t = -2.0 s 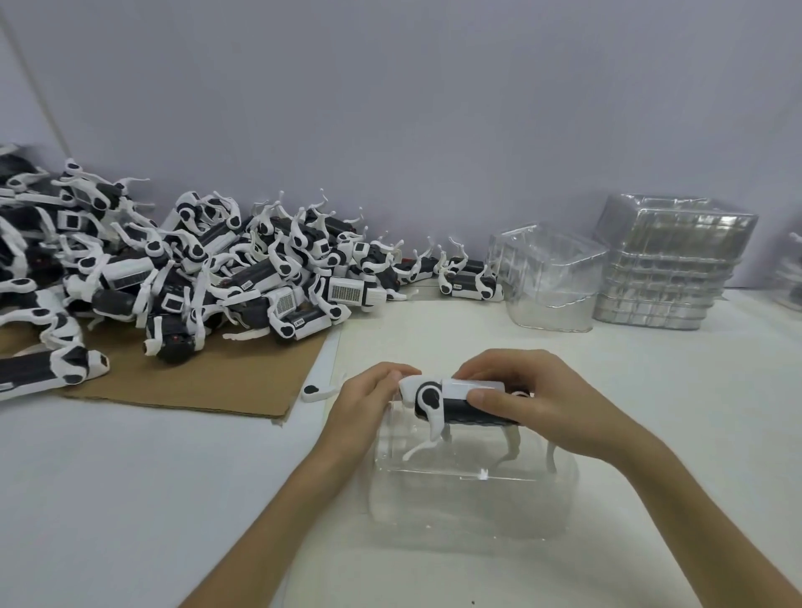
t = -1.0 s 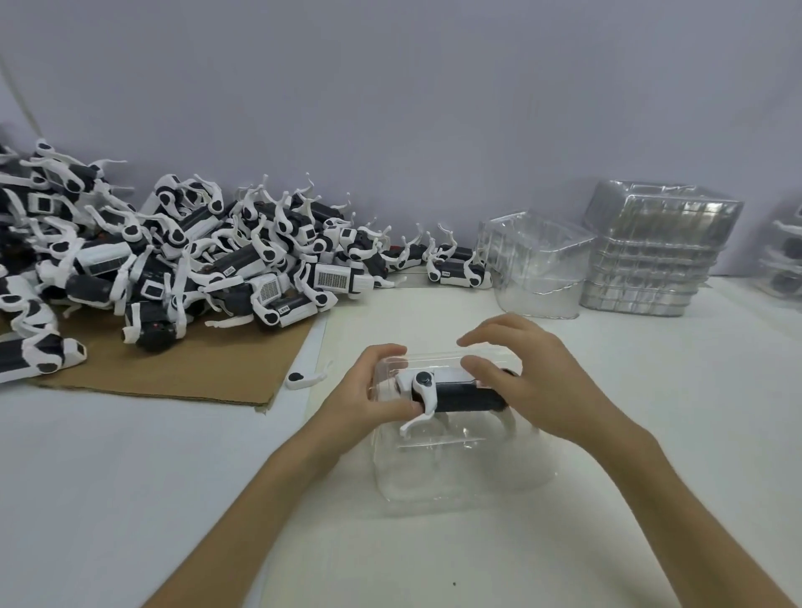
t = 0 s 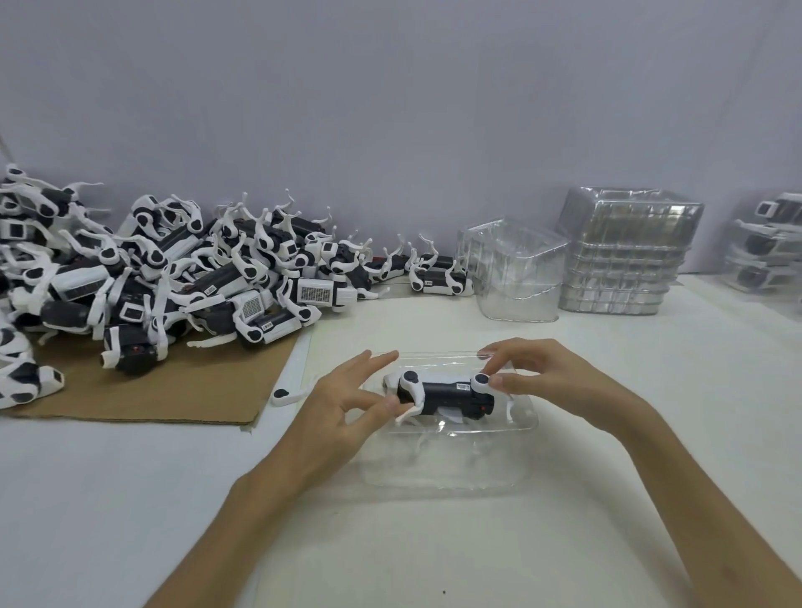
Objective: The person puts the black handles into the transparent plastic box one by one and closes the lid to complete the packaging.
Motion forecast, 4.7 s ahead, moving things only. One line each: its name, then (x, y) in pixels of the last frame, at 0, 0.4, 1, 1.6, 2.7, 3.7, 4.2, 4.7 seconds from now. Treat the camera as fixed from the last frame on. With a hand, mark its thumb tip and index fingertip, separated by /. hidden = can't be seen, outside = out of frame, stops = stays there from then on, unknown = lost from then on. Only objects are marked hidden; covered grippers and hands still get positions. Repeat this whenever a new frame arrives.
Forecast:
black and white robot dog toy: (444, 395) (433, 389) (424, 344) (414, 361) (416, 374) (420, 367) (421, 367) (430, 373)
clear plastic packaging tray: (449, 424) (434, 416) (428, 357) (420, 367) (417, 394) (420, 389) (421, 389) (433, 392)
left hand: (396, 398)/(414, 413) (394, 381)/(398, 378) (391, 378)/(346, 312) (387, 394)/(365, 334) (389, 375)/(358, 338) (393, 381)/(405, 374) (397, 377)/(403, 399) (399, 388)/(418, 384)
right hand: (487, 381)/(485, 380) (477, 367)/(475, 340) (473, 340)/(486, 279) (467, 349)/(467, 309) (459, 364)/(430, 359) (432, 417)/(416, 405) (425, 353)/(420, 322) (420, 379)/(423, 373)

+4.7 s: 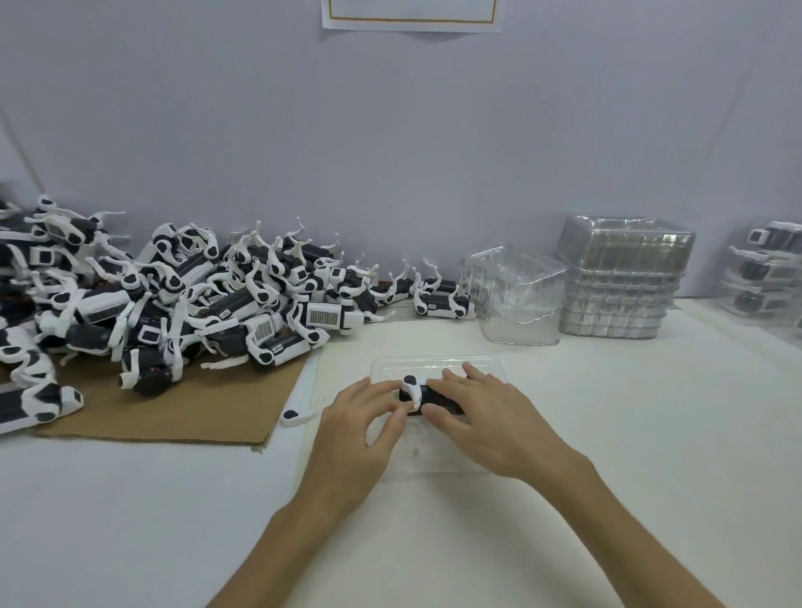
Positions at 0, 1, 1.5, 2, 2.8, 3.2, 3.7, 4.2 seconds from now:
black and white robot dog toy: (436, 396) (625, 377) (732, 377) (796, 382) hidden hidden hidden hidden
clear plastic packaging tray: (439, 414) (642, 398) (743, 402) (782, 391) hidden hidden hidden hidden
clear plastic packaging tray: (515, 281) (515, 281) (515, 281) (515, 281) (494, 249) (408, 357) (404, 357) (399, 357)
clear plastic packaging tray: (515, 290) (515, 290) (515, 290) (515, 290) (492, 254) (404, 361) (401, 360) (396, 361)
left hand: (405, 409)/(423, 406) (396, 435)/(420, 394) (396, 440)/(420, 398) (399, 439)/(424, 409) (405, 436)/(423, 427) (395, 385)/(412, 391) (383, 387)/(398, 390) (388, 392)/(394, 405)
right hand: (425, 401)/(428, 395) (531, 366)/(518, 338) (613, 358)/(623, 345) (524, 315)/(519, 298) (486, 269)/(501, 277) (422, 397)/(423, 379) (406, 415)/(413, 405) (407, 428)/(419, 404)

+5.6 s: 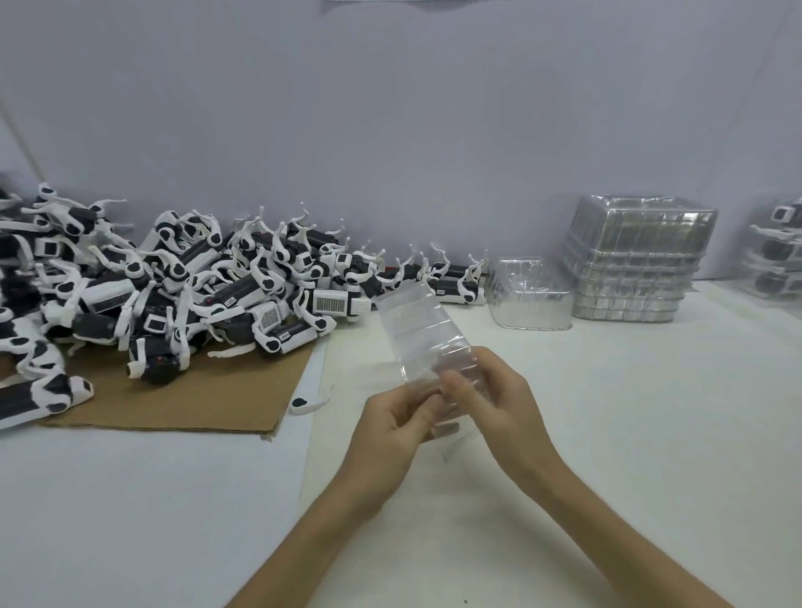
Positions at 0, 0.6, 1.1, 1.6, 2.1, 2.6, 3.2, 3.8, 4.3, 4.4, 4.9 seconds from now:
clear plastic packaging tray: (430, 351) (432, 354) (437, 355) (444, 344) (548, 294) (553, 243) (528, 281) (516, 381) (524, 394) stops
clear plastic packaging tray: (426, 357) (428, 361) (431, 365) (426, 369) (399, 363) (396, 366) (398, 366) (338, 318) (396, 319) (382, 302) (525, 258)
left hand: (440, 393)/(459, 377) (431, 382)/(436, 369) (413, 382)/(431, 368) (389, 380)/(408, 373) (337, 381)/(343, 360) (332, 374)/(339, 364) (328, 378)/(340, 366) (292, 364)/(292, 354) (314, 357)/(337, 345) (316, 352)/(332, 346) (390, 381)/(410, 371)
right hand: (446, 373)/(440, 370) (436, 386)/(434, 370) (442, 384)/(441, 367) (462, 365)/(458, 360) (515, 351)/(511, 328) (554, 301)/(541, 266) (544, 290)/(530, 276) (512, 392)/(496, 368) (337, 395)/(363, 368) (357, 378)/(373, 361) (545, 271)/(519, 245)

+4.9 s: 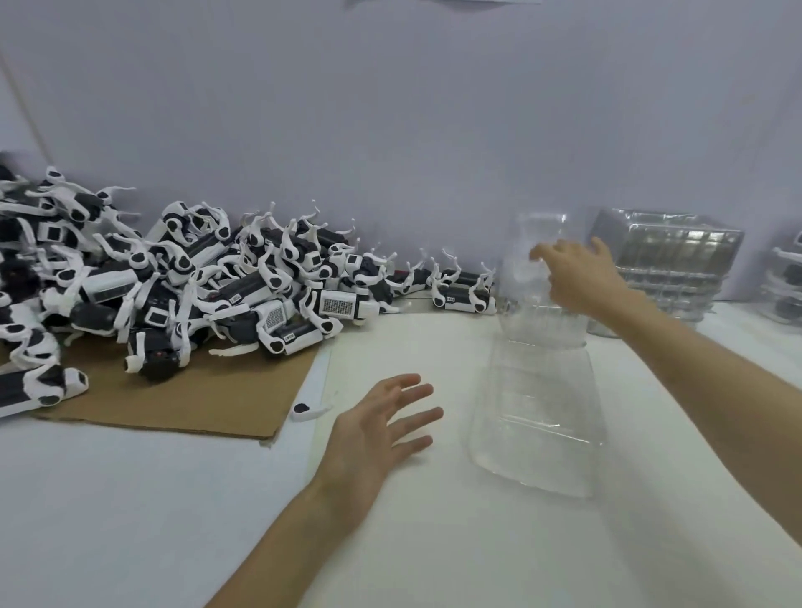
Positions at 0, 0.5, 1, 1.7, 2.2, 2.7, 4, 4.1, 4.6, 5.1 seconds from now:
clear plastic packaging tray: (539, 416) (537, 419) (437, 438) (442, 440) (440, 445) (459, 470) (459, 470) (459, 470) (444, 462) (442, 458)
clear plastic packaging tray: (541, 270) (547, 289) stops
black and white robot dog toy: (462, 298) (462, 298) (462, 298) (457, 295) (452, 317) (502, 351) (487, 328) (503, 318) (448, 398) (449, 414)
left hand: (401, 393)/(420, 382) (387, 387)/(407, 380) (344, 356)/(340, 342) (382, 412)/(392, 369) (383, 413)/(395, 373) (378, 373)/(397, 369) (412, 402)/(439, 388) (392, 397)/(418, 393) (374, 385)/(380, 367) (374, 381)/(379, 363)
right hand: (563, 284)/(536, 256) (478, 334)/(508, 349) (483, 458)/(428, 431) (460, 315)/(471, 288) (473, 294)/(465, 276) (530, 327)/(531, 309) (483, 342)/(514, 295) (500, 338)/(532, 290) (464, 397)/(444, 376) (463, 407)/(439, 396)

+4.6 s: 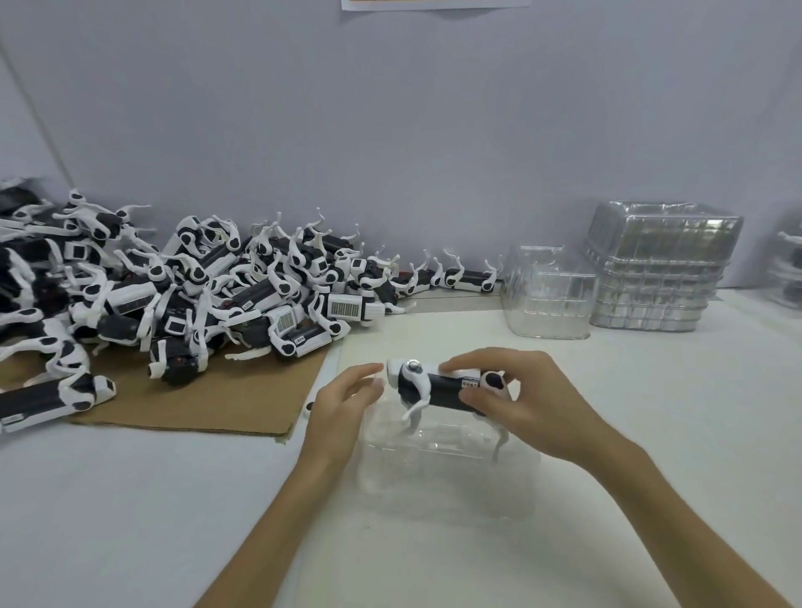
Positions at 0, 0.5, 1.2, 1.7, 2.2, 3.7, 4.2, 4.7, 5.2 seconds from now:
clear plastic packaging tray: (449, 451) (447, 448) (454, 437) (449, 431) (440, 426) (431, 439) (436, 435) (439, 432) (423, 436)
black and white robot dog toy: (449, 390) (450, 405) (451, 412) (444, 410) (429, 406) (422, 416) (429, 421) (436, 424) (404, 409)
heap of black and white robot dog toys: (175, 291) (175, 291) (175, 291) (175, 291) (135, 287) (213, 302) (207, 298) (205, 302) (220, 304)
left hand: (380, 381)/(385, 364) (380, 378)/(385, 360) (431, 413)/(407, 361) (424, 409)/(382, 358) (132, 300)/(48, 297) (263, 326)/(262, 320) (75, 247)/outside (160, 294)/(141, 284) (261, 253)/(246, 239)
right hand: (465, 389)/(444, 370) (465, 399)/(440, 388) (481, 384)/(477, 348) (479, 395)/(472, 360) (463, 384)/(462, 355) (454, 402)/(458, 363) unknown

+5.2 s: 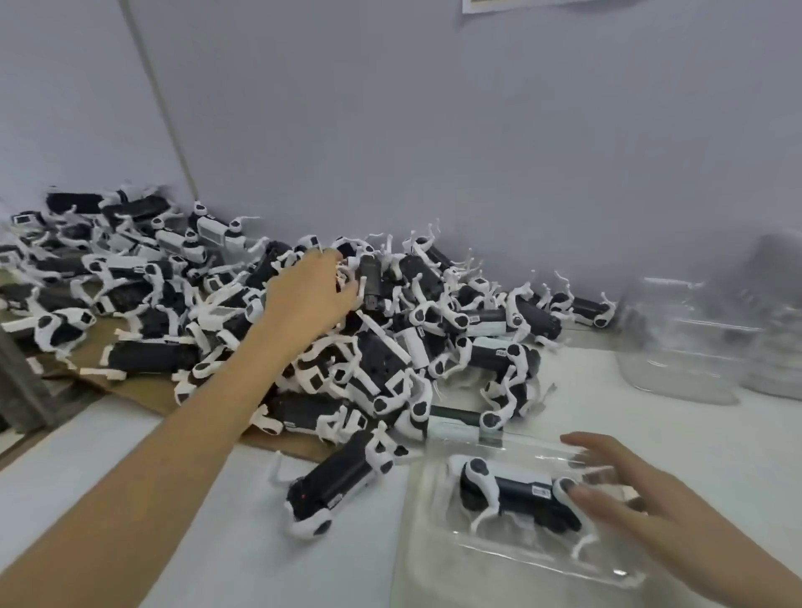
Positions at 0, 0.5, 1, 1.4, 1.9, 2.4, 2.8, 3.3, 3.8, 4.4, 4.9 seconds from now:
clear plastic packaging tray: (533, 527) (559, 538) (559, 540) (559, 514) (541, 494) (521, 477) (562, 516) (654, 514) outside hidden hidden
clear plastic packaging tray: (687, 331) (687, 331) (687, 331) (687, 331) (687, 331) (687, 331) (687, 331) (687, 331) (687, 331) (673, 324) (690, 274)
black and white robot dog toy: (516, 496) (548, 504) (552, 503) (550, 485) (545, 484) (520, 461) (556, 482) (636, 501) outside hidden hidden
heap of black and white robot dog toys: (313, 326) (314, 334) (328, 336) (324, 353) stops
left hand: (357, 277)/(342, 259) (415, 461)/(414, 399) (466, 374)/(460, 364) (509, 472)/(460, 421) (522, 501)/(463, 433) (491, 484)/(422, 408) (481, 472)/(466, 430) (444, 450)/(474, 436) (454, 458)/(490, 453) (453, 470)/(486, 464) (464, 475)/(497, 471)
right hand: (575, 493)/(560, 439) (606, 491)/(585, 445) (613, 477)/(587, 443) (600, 482)/(596, 425) (613, 514)/(590, 406) (587, 498)/(570, 423) (610, 466)/(611, 445) (507, 516)/(490, 456) outside (686, 346)/(685, 311) (721, 274)/(707, 260)

